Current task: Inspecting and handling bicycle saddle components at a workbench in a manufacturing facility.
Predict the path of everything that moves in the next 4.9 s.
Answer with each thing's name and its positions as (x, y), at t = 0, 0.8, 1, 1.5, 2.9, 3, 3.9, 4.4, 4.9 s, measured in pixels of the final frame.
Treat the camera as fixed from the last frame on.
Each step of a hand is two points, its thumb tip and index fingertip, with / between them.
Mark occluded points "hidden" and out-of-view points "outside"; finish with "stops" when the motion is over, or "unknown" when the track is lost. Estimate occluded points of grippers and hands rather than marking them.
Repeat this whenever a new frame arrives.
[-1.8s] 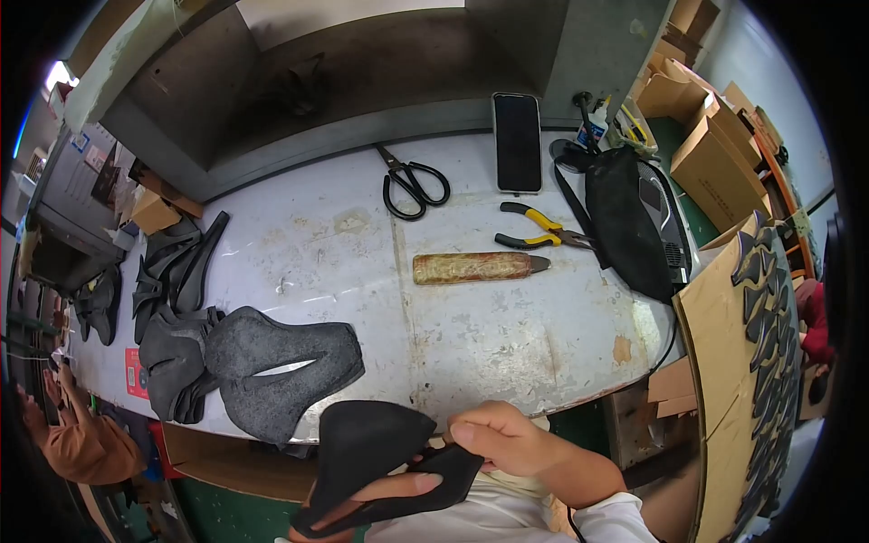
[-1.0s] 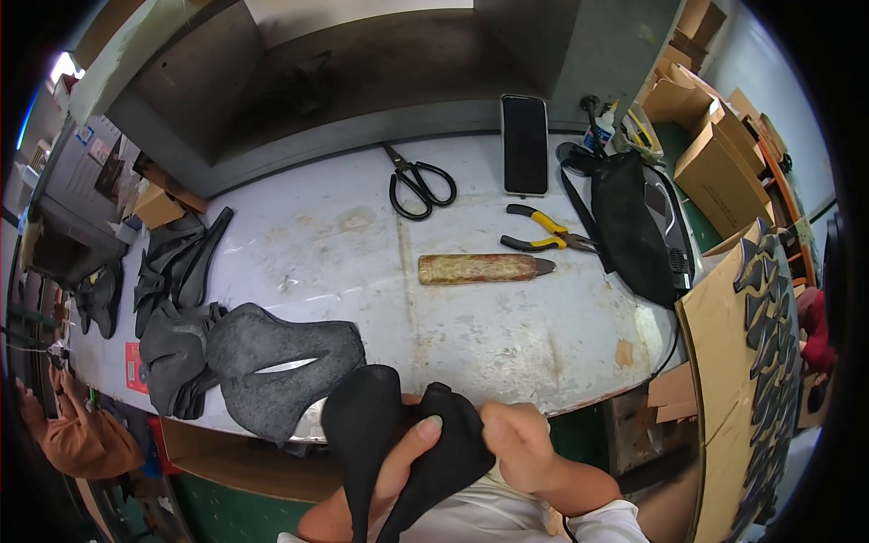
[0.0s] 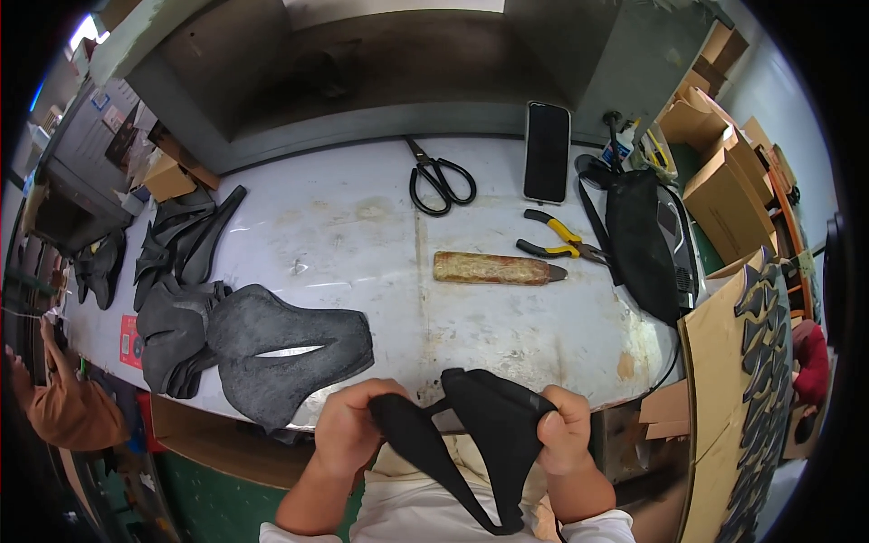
black saddle pad with cover attached: (475, 434) (502, 417) (486, 423) (487, 426) (482, 419) (482, 418) (510, 418) (419, 325) (277, 462)
left hand: (392, 410)/(402, 410) (460, 436)/(444, 429) (453, 423)/(440, 434) (439, 422)/(443, 427) (454, 397)/(455, 423) (441, 380)/(463, 417) (415, 384)/(447, 396) (359, 388)/(419, 425) (405, 385)/(421, 419)
right hand: (547, 416)/(531, 424) (461, 452)/(484, 396) (461, 454)/(482, 401) (467, 448)/(475, 407) (500, 406)/(533, 336) (504, 402)/(536, 335) (628, 354)/(558, 352) (473, 467)/(468, 401) (414, 491)/(401, 468)

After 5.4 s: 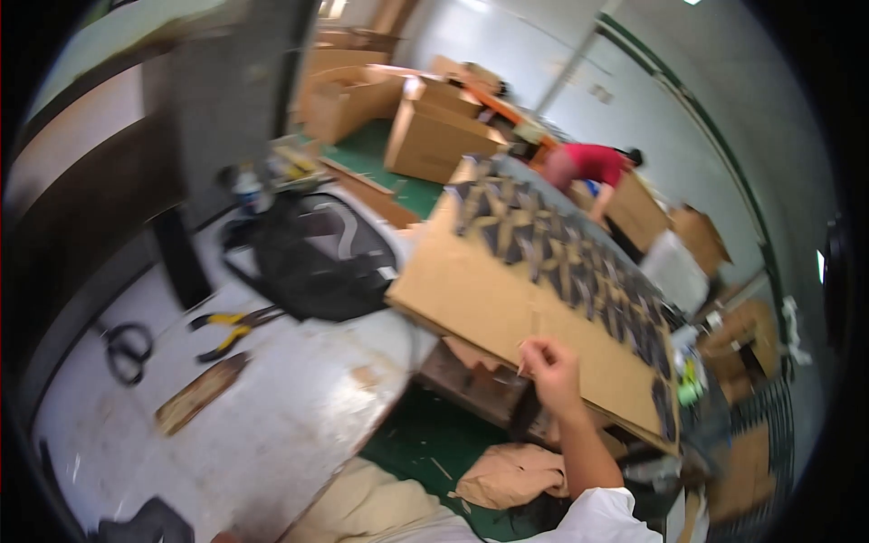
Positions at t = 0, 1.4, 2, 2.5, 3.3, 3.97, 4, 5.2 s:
black split saddle pad: hidden (506, 388) (234, 487) stops
left hand: outside (270, 505)/(284, 486) (195, 521)/(186, 523) (180, 530)/(171, 527) outside/(173, 540) (178, 532)/(174, 533) (178, 532)/(174, 533) unknown
right hand: (537, 353)/(531, 354) (594, 378)/(604, 375) (326, 430)/(365, 426) (244, 524)/(260, 512) outside outside outside outside

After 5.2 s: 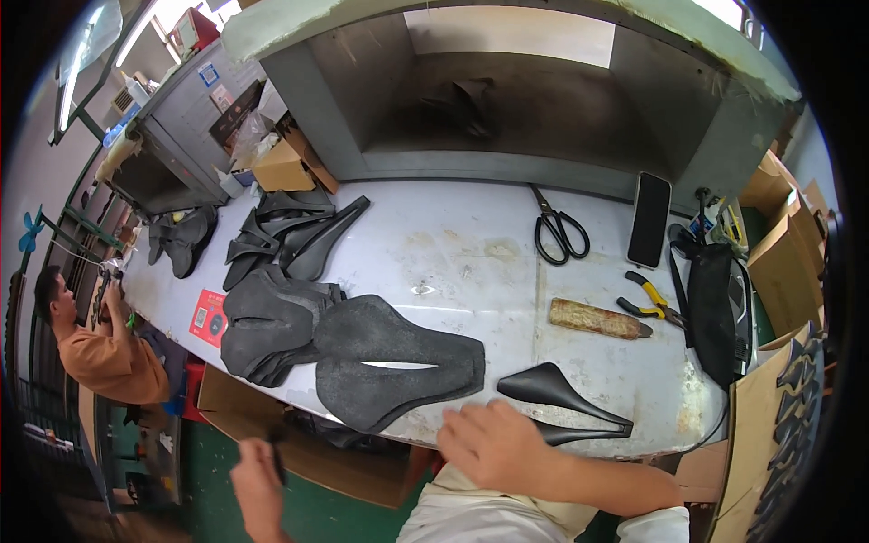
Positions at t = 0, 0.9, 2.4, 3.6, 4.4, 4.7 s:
black split saddle pad: (559, 405) (559, 405) hidden (583, 429) (654, 468) (672, 474)
dark slotted saddle cover sheet: (277, 459) (595, 488) (554, 415) (566, 419) (600, 474) (658, 500)
left hand: (268, 454)/(264, 451) (525, 514)/(534, 460) (503, 430)/(495, 361) (570, 526)/(578, 509) (538, 468)/(545, 463) (549, 475)/(555, 471)
right hand: (462, 448)/(461, 431) outside/(671, 531) (620, 437)/(630, 438) (602, 466)/(636, 429) (604, 482)/(602, 457) (632, 491)/(616, 484)

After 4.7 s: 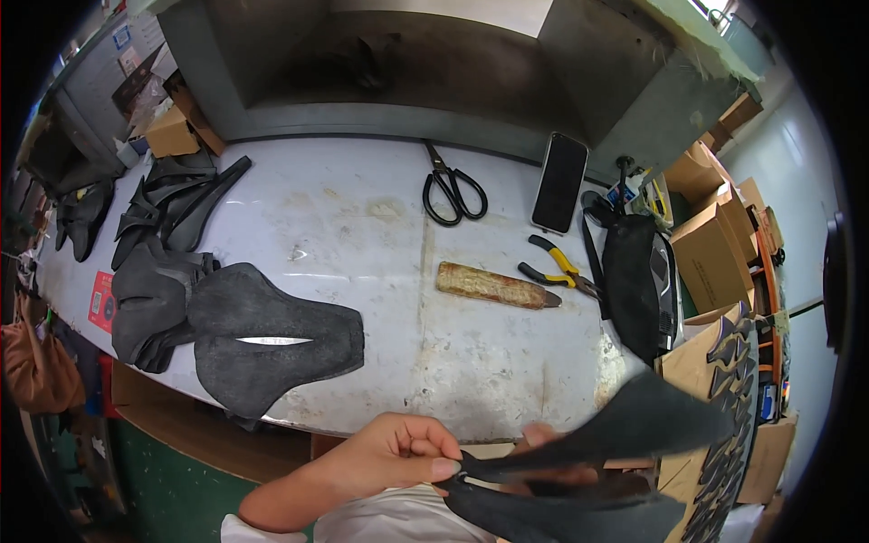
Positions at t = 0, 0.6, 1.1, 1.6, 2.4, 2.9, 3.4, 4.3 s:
black split saddle pad: (597, 464) (599, 459) (596, 466) (573, 463) (574, 450) (570, 430) (521, 433) (503, 447)
dark slotted saddle cover sheet: (584, 489) (594, 479) (598, 490) (582, 471) (583, 458) (566, 448) (532, 444) (514, 459)
left hand: (448, 464)/(456, 459) (462, 472)/(468, 466) (460, 484)/(468, 472) (459, 483)/(455, 479) (452, 481)/(477, 456) (458, 489)/(482, 458) (483, 420)/(464, 357) (461, 449)/(460, 380)
right hand: (551, 479)/(531, 471) (480, 484)/(494, 465) (482, 492)/(494, 482) (483, 488)/(493, 480) (531, 461)/(522, 446) (495, 461)/(490, 445) (460, 463)/(438, 449) (505, 464)/(488, 441)

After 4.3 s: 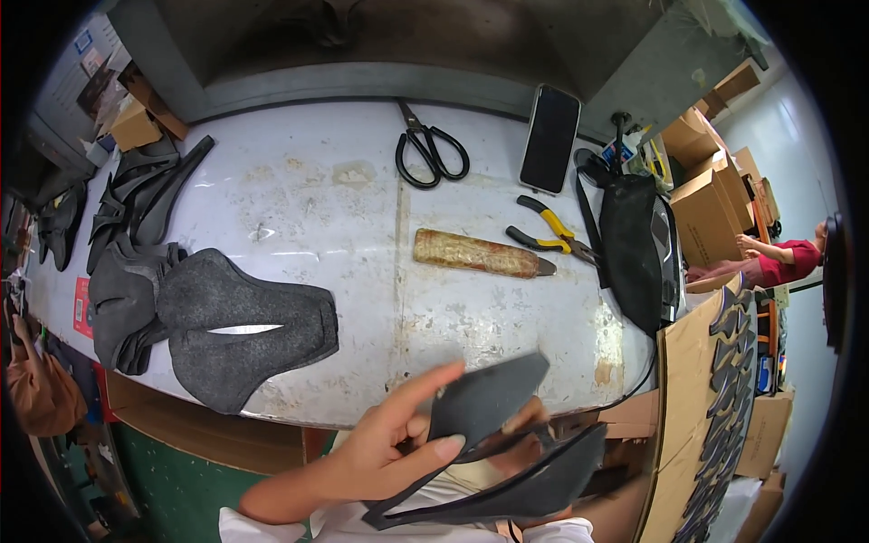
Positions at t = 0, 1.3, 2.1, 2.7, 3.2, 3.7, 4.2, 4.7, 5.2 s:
black split saddle pad: (496, 445) (460, 497) (471, 431) (477, 415) (471, 432) (456, 480) (449, 503) (457, 499) (482, 480)
dark slotted saddle cover sheet: (509, 455) (453, 526) (484, 438) (479, 393) (473, 440) (471, 481) (463, 499) (471, 495) (465, 511)
left hand: (448, 446)/(444, 366) (447, 491)/(476, 455) (438, 464)/(424, 377) (448, 465)/(429, 428) (401, 470)/(390, 395) (446, 492)/(470, 400) (454, 498)/(490, 445) (456, 499)/(492, 457) (447, 490)/(477, 441)
right hand: (499, 460)/(480, 432) (463, 511)/(490, 494) (542, 448)/(525, 429) (474, 472)/(483, 466) (528, 393)/(508, 396) (486, 461)/(473, 456) (485, 457)/(481, 449) (477, 471)/(482, 457) (462, 493)/(463, 467)

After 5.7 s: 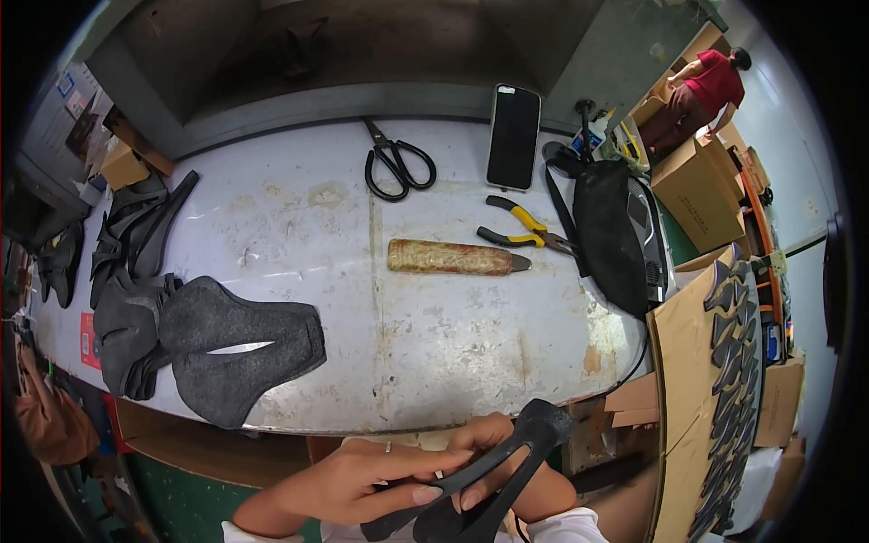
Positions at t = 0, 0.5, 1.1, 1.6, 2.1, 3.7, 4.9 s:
black split saddle pad: (472, 489) (472, 483) (490, 458) (477, 450) (479, 455) (416, 357) (429, 351)
dark slotted saddle cover sheet: (455, 513) (453, 510) (477, 492) (469, 479) (475, 482) (419, 337) (434, 337)
left hand: (432, 495)/(461, 452) (432, 490)/(458, 450) (433, 498)/(457, 441) (427, 475)/(436, 428) (438, 487)/(452, 435) (394, 418)/(343, 360) (393, 410)/(307, 342)
right hand: (460, 503)/(454, 471) (448, 488)/(450, 464) (477, 487)/(476, 446) (439, 488)/(413, 455) (454, 490)/(410, 459) (448, 448)/(458, 488) (461, 430)/(480, 415)

